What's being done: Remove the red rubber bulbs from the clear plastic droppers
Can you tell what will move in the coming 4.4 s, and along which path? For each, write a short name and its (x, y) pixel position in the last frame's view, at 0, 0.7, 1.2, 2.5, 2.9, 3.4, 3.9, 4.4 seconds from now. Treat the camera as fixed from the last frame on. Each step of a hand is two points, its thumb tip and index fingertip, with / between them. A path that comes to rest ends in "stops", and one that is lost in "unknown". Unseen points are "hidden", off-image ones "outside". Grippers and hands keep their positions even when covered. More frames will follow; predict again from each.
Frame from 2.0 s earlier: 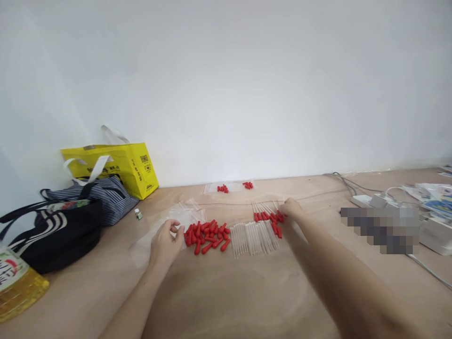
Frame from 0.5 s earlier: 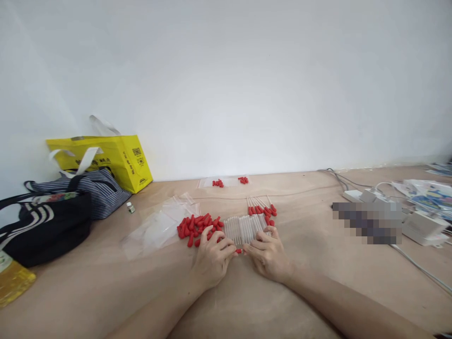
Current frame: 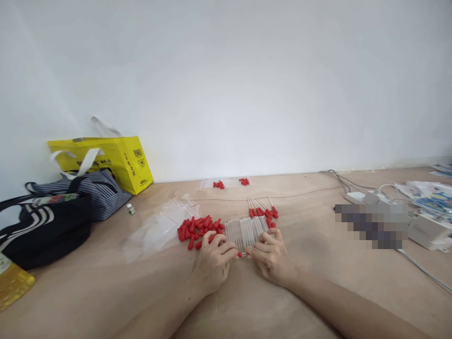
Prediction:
red rubber bulb: (239, 254) (176, 223) hidden hidden hidden hidden hidden hidden
clear dropper tube: (247, 253) (258, 212) hidden hidden hidden hidden hidden hidden
red rubber bulb: hidden hidden hidden (253, 223) (238, 245) (241, 257) (240, 259) (203, 222)
clear dropper tube: hidden hidden hidden (264, 218) (250, 241) (250, 255) (249, 258) (260, 228)
left hand: (235, 253)/(238, 257) (177, 225)/(175, 221) (175, 225)/(178, 232) (228, 243)/(230, 229) (238, 246)/(239, 248) (236, 256)/(236, 260) (233, 258)/(234, 262) (203, 228)/(207, 224)
right hand: (253, 252)/(248, 254) (255, 211)/(258, 220) (253, 217)/(254, 224) (259, 218)/(262, 218) (252, 240)/(254, 240) (254, 254)/(251, 259) (255, 256)/(252, 260) (265, 228)/(260, 234)

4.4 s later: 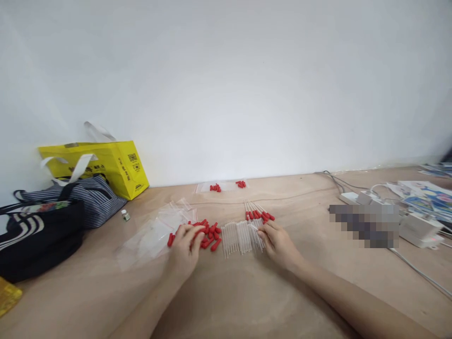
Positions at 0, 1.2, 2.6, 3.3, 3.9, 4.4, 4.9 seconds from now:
red rubber bulb: (200, 227) (166, 236) stops
red rubber bulb: hidden hidden (228, 242) (237, 256) (222, 244) (173, 223) (164, 233)
clear dropper tube: hidden hidden (243, 234) (245, 255) (255, 230) (235, 229) (231, 236)
left hand: (200, 234)/(204, 229) (161, 231)/(164, 234) (230, 244)/(232, 240) (234, 255)/(235, 258) (220, 246)/(226, 241) (176, 226)/(172, 223) (175, 229)/(174, 231)
right hand: (262, 232)/(258, 237) (260, 212)/(259, 209) (251, 231)/(250, 223) (249, 255)/(246, 258) (262, 238)/(252, 233) (243, 237)/(234, 233) (239, 237)/(235, 236)

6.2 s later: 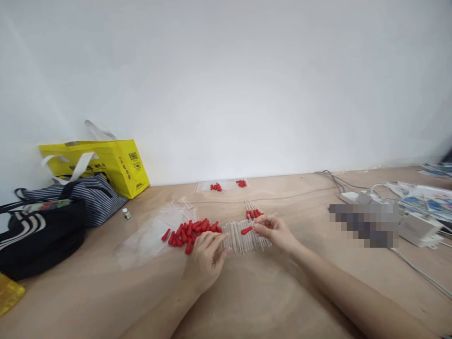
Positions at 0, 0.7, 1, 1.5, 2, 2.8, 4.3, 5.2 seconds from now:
red rubber bulb: (246, 230) (238, 255) (240, 260) (234, 260) (175, 220) hidden hidden hidden
clear dropper tube: (258, 225) (248, 254) (249, 260) (248, 260) (258, 226) hidden hidden hidden
left hand: (227, 247)/(229, 236) (237, 255)/(240, 258) (238, 260)/(237, 265) (228, 256)/(230, 263) (176, 223)/(179, 216) (171, 222)/(170, 223) (244, 254)/(251, 250) (231, 241)/(236, 239)
right hand: (254, 225)/(256, 224) (249, 255)/(244, 257) (252, 259)/(251, 264) (260, 259)/(255, 263) (261, 230)/(251, 229) (258, 224)/(252, 224) unknown

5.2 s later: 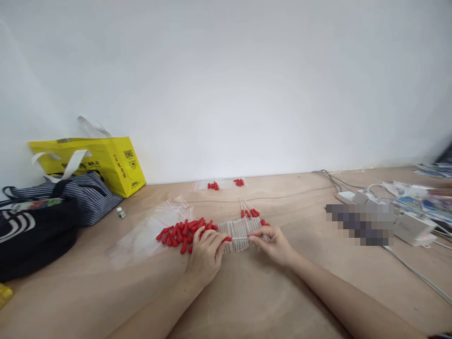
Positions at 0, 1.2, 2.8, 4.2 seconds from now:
red rubber bulb: (227, 239) (224, 253) hidden hidden
clear dropper tube: (242, 238) (251, 240) hidden hidden
left hand: (227, 241)/(232, 239) (218, 252)/(224, 253) (206, 236)/(208, 238) (232, 251)/(231, 253)
right hand: (249, 238)/(247, 241) (257, 243)/(250, 243) unknown

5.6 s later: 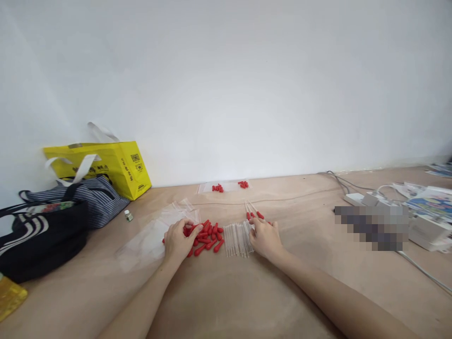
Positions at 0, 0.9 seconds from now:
left hand: (198, 226)/(193, 226) (213, 237)/(214, 240)
right hand: (255, 230)/(250, 226) (254, 211)/(255, 209)

